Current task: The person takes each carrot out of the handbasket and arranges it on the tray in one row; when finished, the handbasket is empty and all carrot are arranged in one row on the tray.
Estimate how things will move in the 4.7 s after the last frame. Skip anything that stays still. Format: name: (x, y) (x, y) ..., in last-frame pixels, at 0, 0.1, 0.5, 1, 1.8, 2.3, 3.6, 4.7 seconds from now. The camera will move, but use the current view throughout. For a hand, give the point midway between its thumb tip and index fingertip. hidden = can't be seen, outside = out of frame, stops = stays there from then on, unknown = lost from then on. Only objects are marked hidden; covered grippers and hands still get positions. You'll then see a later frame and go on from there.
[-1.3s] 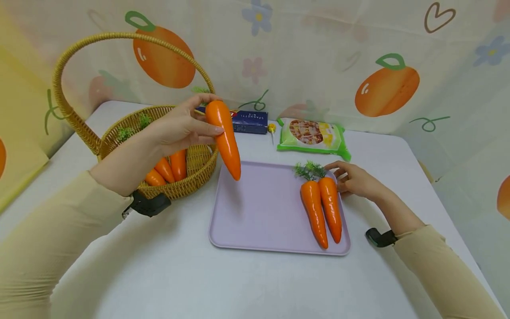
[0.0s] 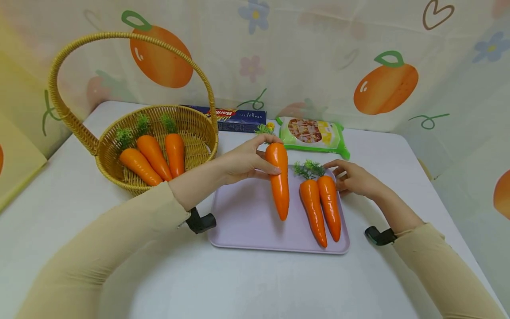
orange carrot with green leaves: (279, 180) (283, 183) (291, 195) (294, 202) (294, 209) stops
left hand: (277, 156) (280, 160) (289, 172) (292, 181) (295, 188) (292, 188) (286, 176) (250, 129)

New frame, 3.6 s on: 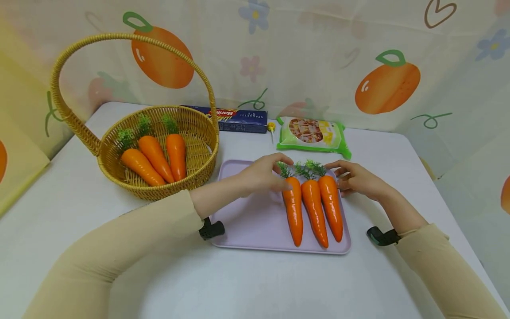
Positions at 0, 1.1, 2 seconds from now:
left hand: (287, 176) (250, 129) unknown

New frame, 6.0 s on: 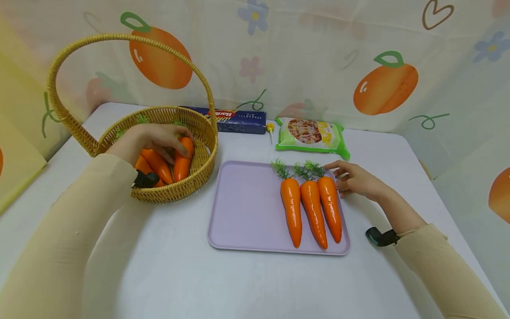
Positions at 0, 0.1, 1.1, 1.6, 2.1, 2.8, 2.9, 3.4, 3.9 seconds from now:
orange carrot with green leaves: (182, 159) (182, 157) (185, 128) (204, 144) (229, 159) (254, 180) (257, 185) (269, 199) (273, 209)
left hand: (189, 149) (188, 145) (185, 105) (205, 120) (227, 134) (255, 157) (258, 161) (270, 177) (275, 188)

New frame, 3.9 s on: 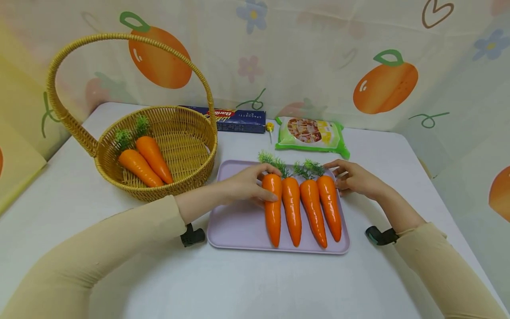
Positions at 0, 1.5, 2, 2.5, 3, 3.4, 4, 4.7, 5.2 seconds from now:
left hand: (274, 187) (273, 188) (271, 182) (271, 169) (264, 148) (251, 132) (219, 111) (181, 97) (164, 102)

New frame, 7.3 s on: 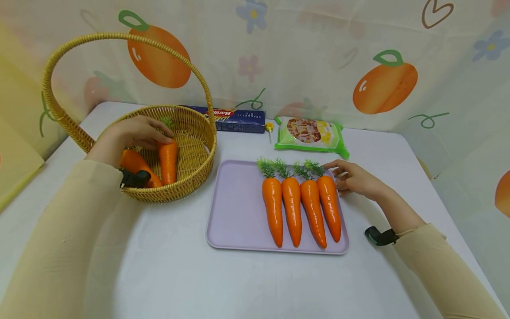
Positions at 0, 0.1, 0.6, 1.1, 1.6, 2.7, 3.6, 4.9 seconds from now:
orange carrot with green leaves: (168, 161) (168, 161) (169, 160) (170, 160) (170, 160) (170, 132) (195, 136) (242, 173)
left hand: (172, 140) (173, 142) (174, 146) (174, 150) (174, 151) (171, 114) (194, 113) (240, 152)

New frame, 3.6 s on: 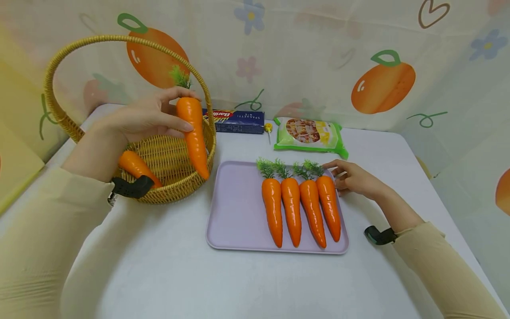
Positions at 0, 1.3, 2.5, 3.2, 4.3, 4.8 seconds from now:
orange carrot with green leaves: (194, 136) (241, 173) (254, 206) (256, 209) stops
left hand: (193, 115) (240, 152) (254, 184) (256, 188) (251, 188) (248, 183)

